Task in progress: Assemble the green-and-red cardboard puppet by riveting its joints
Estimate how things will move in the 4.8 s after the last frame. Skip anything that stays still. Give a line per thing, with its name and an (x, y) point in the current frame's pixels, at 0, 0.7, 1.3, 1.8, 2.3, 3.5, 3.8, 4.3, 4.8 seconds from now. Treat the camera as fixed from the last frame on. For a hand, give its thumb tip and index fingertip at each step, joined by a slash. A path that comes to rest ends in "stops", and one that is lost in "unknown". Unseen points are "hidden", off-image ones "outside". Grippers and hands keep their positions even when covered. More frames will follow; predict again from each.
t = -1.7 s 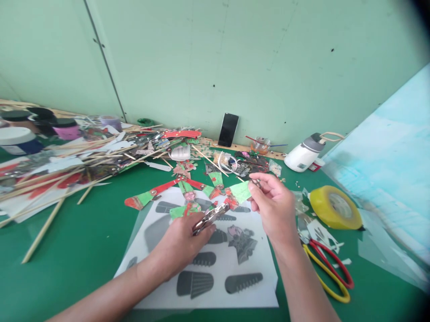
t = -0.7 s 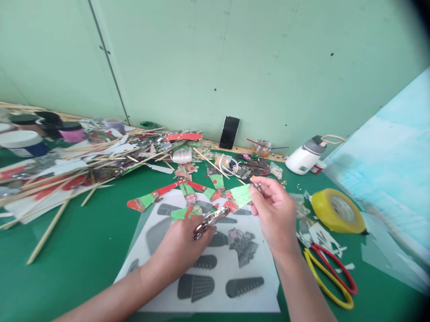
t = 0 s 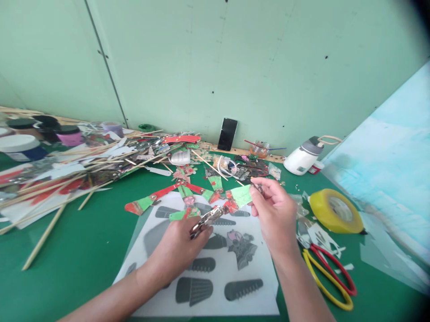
metal punch pliers: (206, 220) (205, 216) (206, 221) (207, 221) (208, 221) (187, 206) (187, 207) (195, 211) (207, 217)
green-and-red puppet leg with dark boot: (241, 196) (243, 194) (243, 193) (241, 195) (239, 196) (226, 205) (223, 207) (230, 202) (246, 194)
left hand: (207, 227)/(198, 242) (210, 224)/(201, 240) (208, 228)/(200, 242) (207, 229)/(202, 242) (208, 229)/(200, 243) (209, 224)/(204, 215) (208, 225)/(202, 217) (209, 228)/(208, 225) (211, 232)/(213, 230)
right hand: (251, 188)/(252, 182) (256, 187)/(257, 179) (257, 188)/(259, 180) (254, 190)/(255, 181) (251, 190)/(251, 181) (238, 198)/(241, 189) (235, 203)/(237, 193) (243, 196)/(245, 187) (260, 189)/(262, 181)

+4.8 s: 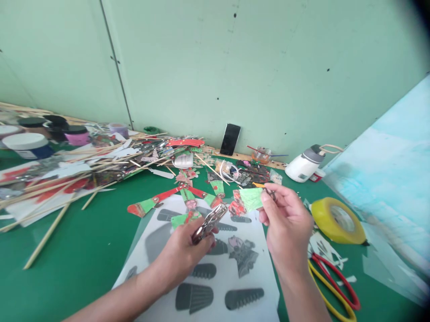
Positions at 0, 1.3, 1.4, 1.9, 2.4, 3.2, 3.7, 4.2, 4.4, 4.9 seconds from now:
green-and-red puppet leg with dark boot: (251, 199) (245, 202) (245, 202) (245, 202) (245, 203) (245, 202) (243, 204) stops
left hand: (213, 236)/(216, 235) (213, 241)/(216, 241) (213, 241)/(216, 241) (210, 240)/(213, 240) (211, 239)/(214, 240) (211, 238)/(213, 241) (211, 235)/(203, 247) (208, 232)/(196, 245) (205, 234)/(194, 245) (208, 232)/(193, 246)
right hand: (264, 195)/(267, 188) (258, 196)/(260, 189) (258, 196)/(259, 189) (259, 199)/(260, 190) (259, 199)/(260, 190) (259, 199)/(261, 190) (256, 199)/(258, 190) (254, 199)/(255, 191) stops

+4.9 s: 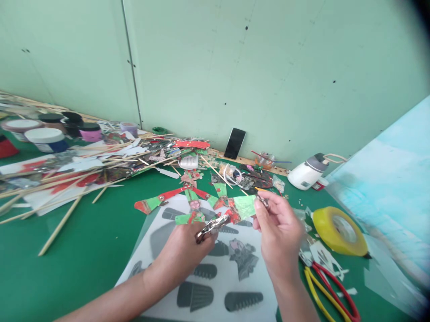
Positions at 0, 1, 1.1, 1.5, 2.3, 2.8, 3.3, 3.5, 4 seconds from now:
metal punch pliers: (213, 226) (213, 228) (213, 227) (202, 218) (209, 224) (199, 236) (193, 228) (194, 219) (204, 223)
green-and-red puppet leg with dark boot: (245, 207) (243, 206) (242, 205) (222, 187) (227, 193) (221, 203) (216, 199) (214, 204) (228, 191)
left hand: (212, 232)/(197, 245) (209, 237)/(194, 245) (210, 237)/(195, 245) (220, 232)/(204, 241) (205, 214)/(208, 247) (197, 233)/(194, 253) (191, 231)/(187, 244) (194, 221)/(191, 240) (196, 210)/(202, 251)
right hand: (258, 202)/(259, 195) (255, 203)/(258, 192) (260, 202)/(259, 191) (206, 226)/(197, 223) (196, 231)/(192, 239) (181, 239)/(178, 244) (173, 224)/(172, 234) (178, 217)/(179, 232) (221, 192)/(220, 213)

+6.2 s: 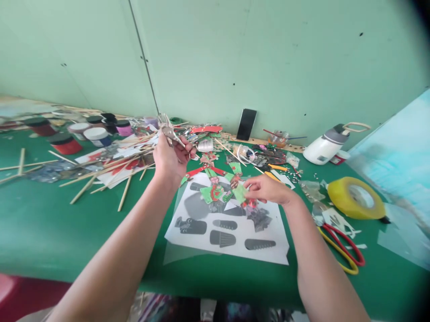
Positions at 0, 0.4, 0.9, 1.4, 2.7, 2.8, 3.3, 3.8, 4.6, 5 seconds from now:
metal punch pliers: (171, 134) (167, 142) (147, 137) (165, 138) (211, 164) stops
green-and-red puppet leg with dark boot: (240, 193) (230, 210) stops
green-and-red puppet piece with rounded end: (235, 167) (235, 167) (235, 167) (234, 167) (239, 179) (239, 178) (240, 163) (240, 155) (235, 153) (234, 152)
left hand: (165, 130)/(177, 138) (161, 138)/(173, 144) (140, 138)/(156, 140) (156, 136)/(175, 144) (224, 179)/(221, 181) (225, 180)/(221, 182) (227, 173)/(225, 177) (230, 169)/(231, 175) stops
right hand: (245, 197)/(242, 194) (236, 200)/(235, 200) (236, 178)/(234, 183) (233, 171)/(239, 169) (253, 178)/(247, 165) (253, 173)/(249, 162) (263, 159)/(250, 160) (236, 175)/(237, 181) (238, 174)/(238, 177) (237, 176)/(236, 176)

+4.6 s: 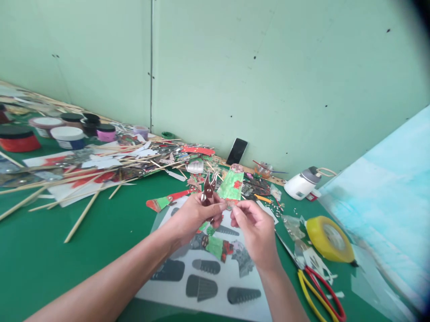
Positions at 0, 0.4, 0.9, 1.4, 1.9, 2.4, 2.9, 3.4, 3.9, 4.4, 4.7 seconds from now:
metal punch pliers: (208, 191) (208, 192) (209, 195) (201, 185) (219, 197) (212, 202) (218, 204) (207, 195) (213, 199) stops
green-and-red puppet piece with rounded end: (232, 185) (232, 184) (234, 185) (231, 187) (240, 207) (241, 203) (246, 202) (237, 191) (245, 191) (242, 192) (240, 191)
left hand: (228, 204)/(223, 210) (229, 204)/(224, 211) (231, 207)/(221, 224) (222, 194)/(218, 200) (231, 213)/(223, 224) (227, 214)/(220, 217) (226, 207)/(231, 222) (227, 203)/(223, 212) (234, 213)/(232, 216) stops
right hand: (234, 209)/(233, 212) (233, 211)/(232, 211) (234, 211)/(232, 212) (231, 213)/(230, 215) (241, 213)/(232, 197) (242, 204)/(241, 194) (246, 204)/(246, 196) (252, 200)/(238, 210) (244, 203)/(244, 218) (242, 205)/(245, 221) (242, 204)/(242, 217)

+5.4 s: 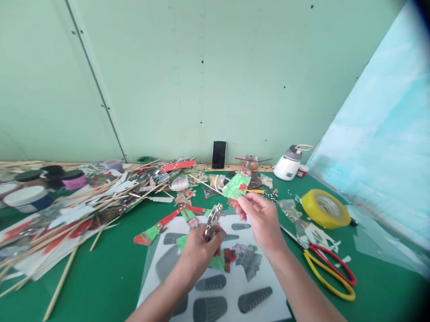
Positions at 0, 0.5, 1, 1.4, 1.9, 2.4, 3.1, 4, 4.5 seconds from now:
left hand: (225, 231)/(223, 240) (224, 233)/(222, 243) (222, 233)/(221, 242) (222, 234)/(221, 243) (224, 234)/(222, 244) (224, 234)/(225, 242) (224, 234)/(220, 247) (227, 232)/(222, 251) (224, 234)/(224, 243)
right hand: (239, 197)/(241, 209) (237, 201)/(239, 213) (237, 201)/(239, 212) (238, 201)/(238, 212) (238, 201)/(238, 211) (232, 206)/(232, 218) (233, 205)/(235, 218) (237, 204)/(237, 214) (238, 203)/(240, 214)

